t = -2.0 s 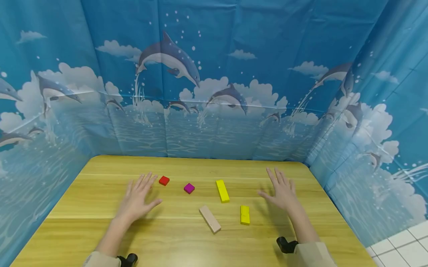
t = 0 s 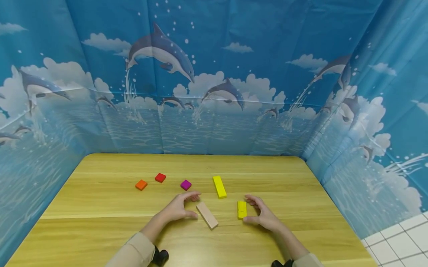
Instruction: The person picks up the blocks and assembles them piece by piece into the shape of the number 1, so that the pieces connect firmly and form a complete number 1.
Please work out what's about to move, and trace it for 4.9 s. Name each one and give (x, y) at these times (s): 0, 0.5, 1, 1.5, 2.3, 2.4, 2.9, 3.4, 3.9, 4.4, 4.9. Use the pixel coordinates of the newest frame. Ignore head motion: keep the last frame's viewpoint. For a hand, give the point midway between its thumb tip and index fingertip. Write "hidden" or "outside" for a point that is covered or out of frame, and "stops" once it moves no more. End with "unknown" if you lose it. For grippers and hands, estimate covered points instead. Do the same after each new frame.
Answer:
natural wood long block: (207, 215) (207, 215) (207, 215) (208, 216) (209, 216) (209, 216) (209, 215) (206, 216) (202, 226) (202, 233) (201, 236)
left hand: (207, 204) (209, 206) (209, 207) (209, 209) (209, 210) (209, 211) (209, 212) (206, 214) (201, 226) (200, 234) (200, 238)

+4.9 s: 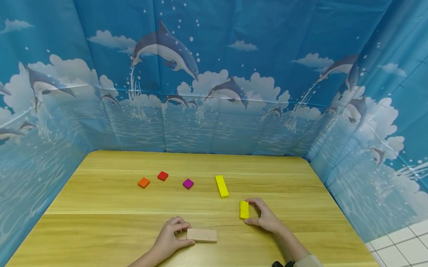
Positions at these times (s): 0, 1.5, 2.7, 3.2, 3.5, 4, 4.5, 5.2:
short yellow block: (244, 210) (244, 210) (219, 206) (205, 213) (203, 216) (203, 217) stops
right hand: (251, 210) (251, 211) (227, 207) (213, 213) (211, 216) stops

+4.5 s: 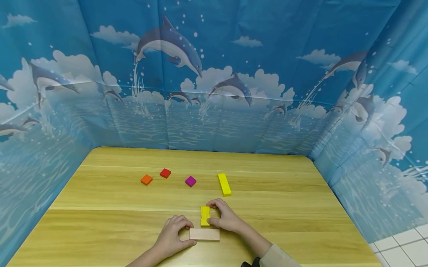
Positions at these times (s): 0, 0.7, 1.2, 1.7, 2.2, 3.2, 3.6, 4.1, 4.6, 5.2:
right hand: (213, 214) (213, 215) (213, 216) (213, 215) (221, 200) (234, 182) stops

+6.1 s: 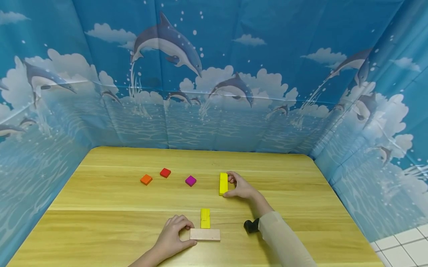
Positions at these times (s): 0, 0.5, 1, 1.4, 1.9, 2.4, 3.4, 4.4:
long yellow block: (223, 184) (216, 185) (208, 192) (206, 195) (206, 194) (205, 196) stops
right hand: (231, 183) (224, 184) (216, 192) (214, 193) (214, 193) (214, 191) (214, 193) (213, 187)

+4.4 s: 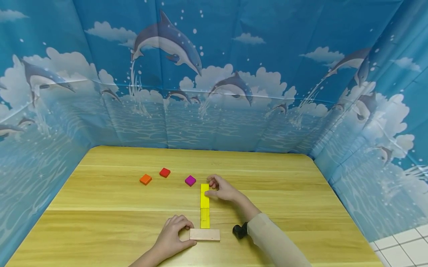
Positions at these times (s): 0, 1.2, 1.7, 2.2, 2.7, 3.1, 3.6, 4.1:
purple square block: (191, 180) (191, 180) (190, 180) (191, 180) (192, 179) (201, 175) (208, 177) (208, 179)
right hand: (212, 186) (198, 179) (198, 180) unknown

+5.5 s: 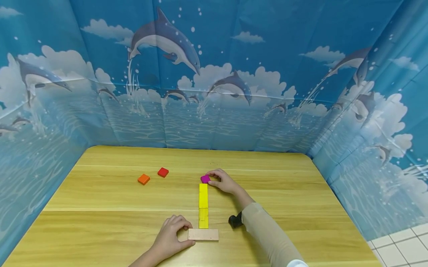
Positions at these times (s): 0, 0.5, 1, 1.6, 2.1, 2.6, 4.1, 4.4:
left hand: (200, 237) (200, 236) (199, 232) (184, 209) (163, 188) (155, 180) (149, 181) (149, 181)

